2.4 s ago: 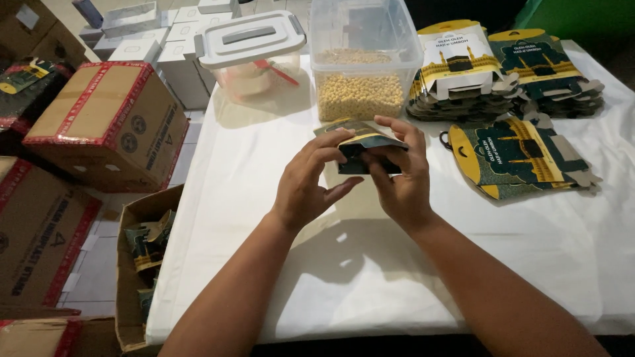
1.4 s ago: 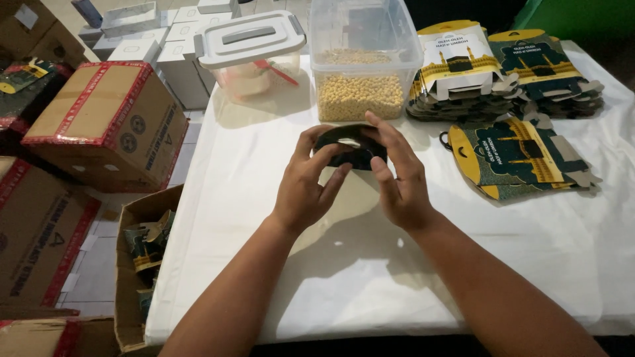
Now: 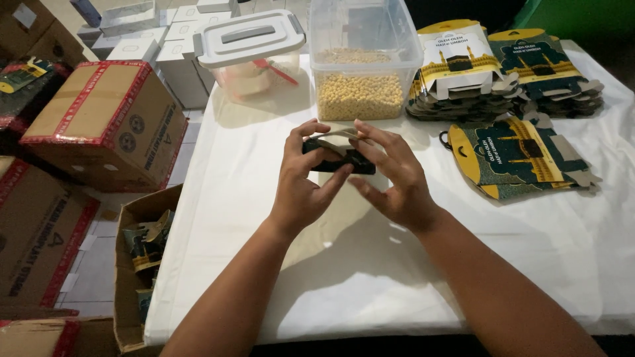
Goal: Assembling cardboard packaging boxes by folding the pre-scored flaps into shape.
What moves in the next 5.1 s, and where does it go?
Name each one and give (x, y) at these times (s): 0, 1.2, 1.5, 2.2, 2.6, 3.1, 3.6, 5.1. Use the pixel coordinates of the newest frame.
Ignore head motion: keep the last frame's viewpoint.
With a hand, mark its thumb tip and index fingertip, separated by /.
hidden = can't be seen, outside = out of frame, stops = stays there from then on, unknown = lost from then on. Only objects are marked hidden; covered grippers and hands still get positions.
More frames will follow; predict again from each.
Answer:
green and yellow cardboard gift box: (339, 153) (347, 145) (354, 161) (360, 161) (362, 162) (362, 162) (354, 138) (356, 164)
left hand: (351, 166)/(339, 163) (336, 184)/(309, 124) (373, 205)/(350, 146) (365, 198)/(349, 168) (367, 198)/(346, 167) (370, 197)/(351, 165) (363, 185)/(350, 134) (353, 191)/(341, 150)
right hand: (348, 176)/(351, 141) (351, 180)/(370, 142) (377, 203)/(366, 161) (358, 175)/(388, 174) (370, 168)/(395, 172) (373, 162)/(394, 169) (352, 174)/(390, 130) (351, 191)/(374, 148)

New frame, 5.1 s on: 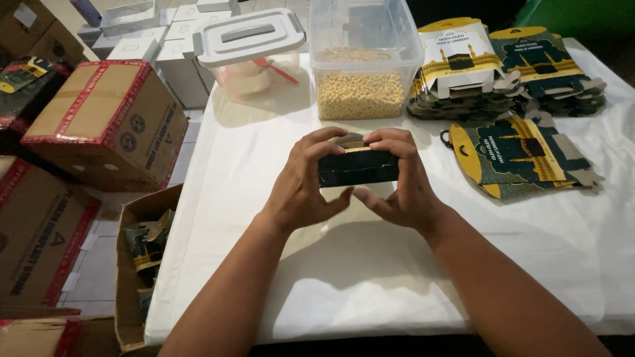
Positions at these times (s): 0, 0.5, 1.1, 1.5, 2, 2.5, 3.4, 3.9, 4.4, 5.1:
green and yellow cardboard gift box: (357, 164) (358, 126) (359, 154) (351, 155) (346, 160) (346, 158) (344, 167) (347, 167) (346, 167) (123, 185)
left hand: (353, 190)/(341, 150) (329, 155)/(293, 129) (363, 179)/(315, 112) (353, 181)/(317, 111) (322, 155)/(318, 113) (322, 155)/(326, 124) (324, 151)/(327, 156) (310, 146)/(322, 150) (318, 149)/(336, 134) (95, 211)/(87, 204)
right hand: (352, 191)/(374, 147) (368, 152)/(401, 109) (365, 164)/(411, 106) (357, 188)/(412, 110) (357, 170)/(358, 136) (359, 166)/(369, 143) (320, 183)/(328, 141) (377, 157)/(373, 149) (375, 162)/(345, 148) (346, 187)/(347, 174)

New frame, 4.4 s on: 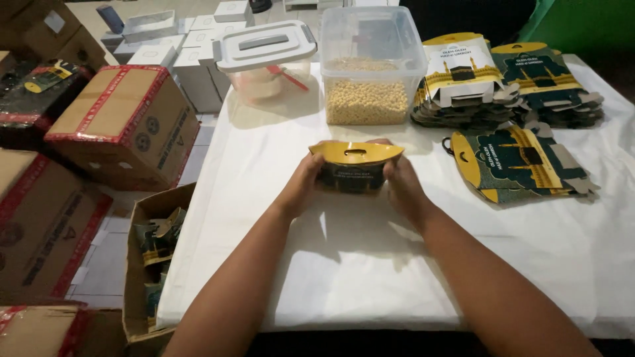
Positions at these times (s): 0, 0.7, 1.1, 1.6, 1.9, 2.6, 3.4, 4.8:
green and yellow cardboard gift box: (353, 167) (145, 178) (133, 302) hidden hidden hidden hidden hidden
green and yellow cardboard gift box: (517, 164) (517, 164) (517, 164) (517, 164) (512, 157) (536, 119) (364, 128) (375, 140)
left hand: (328, 149)/(344, 137) (118, 201)/(111, 194) (110, 307)/(106, 307) (273, 161)/(270, 141) (361, 167)/(360, 146) (356, 145)/(353, 148) (342, 136)/(342, 133) (375, 180)/(320, 101)
right hand: (380, 161)/(352, 149) (352, 188)/(353, 176) (350, 185)/(352, 175) (397, 167)/(405, 145) (512, 189)/(507, 148) (551, 131)/(546, 130) (414, 142)/(398, 145) (393, 152)/(414, 124)

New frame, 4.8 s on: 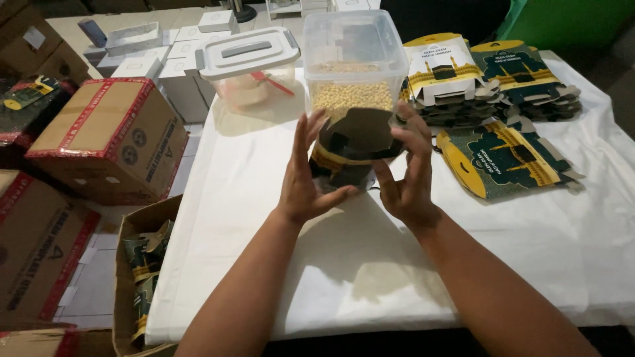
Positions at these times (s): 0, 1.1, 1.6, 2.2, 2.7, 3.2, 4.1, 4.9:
green and yellow cardboard gift box: (355, 149) (337, 154) (338, 147) (342, 149) (345, 148) (340, 159) (356, 151) (351, 147)
left hand: (361, 188)/(300, 111) (330, 163)/(330, 141) (352, 179)/(358, 150) (349, 177)/(349, 160) (351, 176)/(346, 168) (318, 161)/(291, 109) (358, 181)/(359, 162) (358, 176)/(342, 159)
right hand: (376, 159)/(395, 131) (380, 166)/(367, 138) (350, 183)/(378, 147) (350, 181)/(360, 163) (349, 184)/(355, 162) (353, 218)/(372, 164) (371, 174)/(367, 168) (363, 188)/(358, 162)

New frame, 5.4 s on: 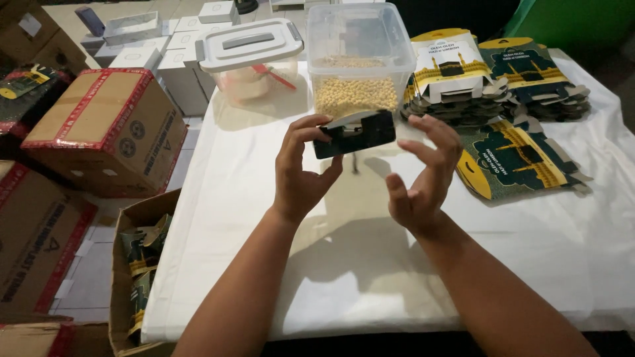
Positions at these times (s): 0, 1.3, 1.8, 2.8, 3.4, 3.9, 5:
green and yellow cardboard gift box: (354, 135) (368, 150) (353, 152) (347, 150) (352, 131) (353, 139) (367, 160)
left hand: (338, 149)/(325, 139) (364, 168)/(364, 149) (353, 166)/(358, 152) (355, 166)/(352, 158) (342, 150)/(324, 125) (359, 179)/(328, 120) (371, 192)/(355, 162)
right hand: (391, 180)/(400, 147) (364, 157)/(376, 164) (369, 161)/(363, 142) (364, 159)/(358, 136) (375, 151)/(383, 128) (352, 182)/(374, 147) (374, 166)/(383, 132)

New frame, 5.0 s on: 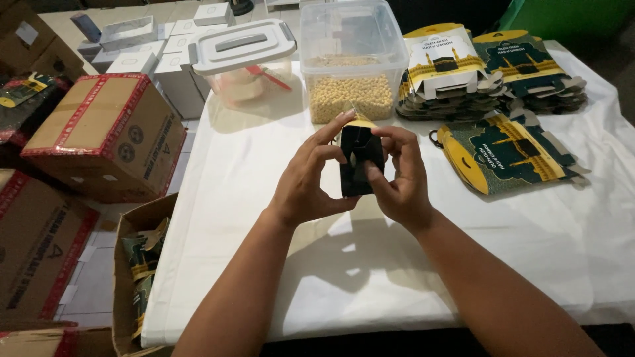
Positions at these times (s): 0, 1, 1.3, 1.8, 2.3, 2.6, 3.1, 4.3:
green and yellow cardboard gift box: (360, 159) (356, 157) (353, 158) (344, 144) (349, 117) (352, 136) (332, 147) (345, 157)
left hand: (366, 191)/(347, 161) (354, 185)/(338, 139) (352, 176)/(335, 142) (337, 155)/(317, 123) (331, 147)/(283, 105) (339, 156)/(276, 99) (356, 173)/(298, 104) (327, 158)/(312, 106)
right hand: (368, 164)/(376, 130) (358, 181)/(383, 119) (354, 176)/(372, 140) (353, 167)/(394, 127) (383, 137)/(413, 108) (382, 140)/(407, 113) (378, 142)/(368, 139) (373, 154)/(369, 144)

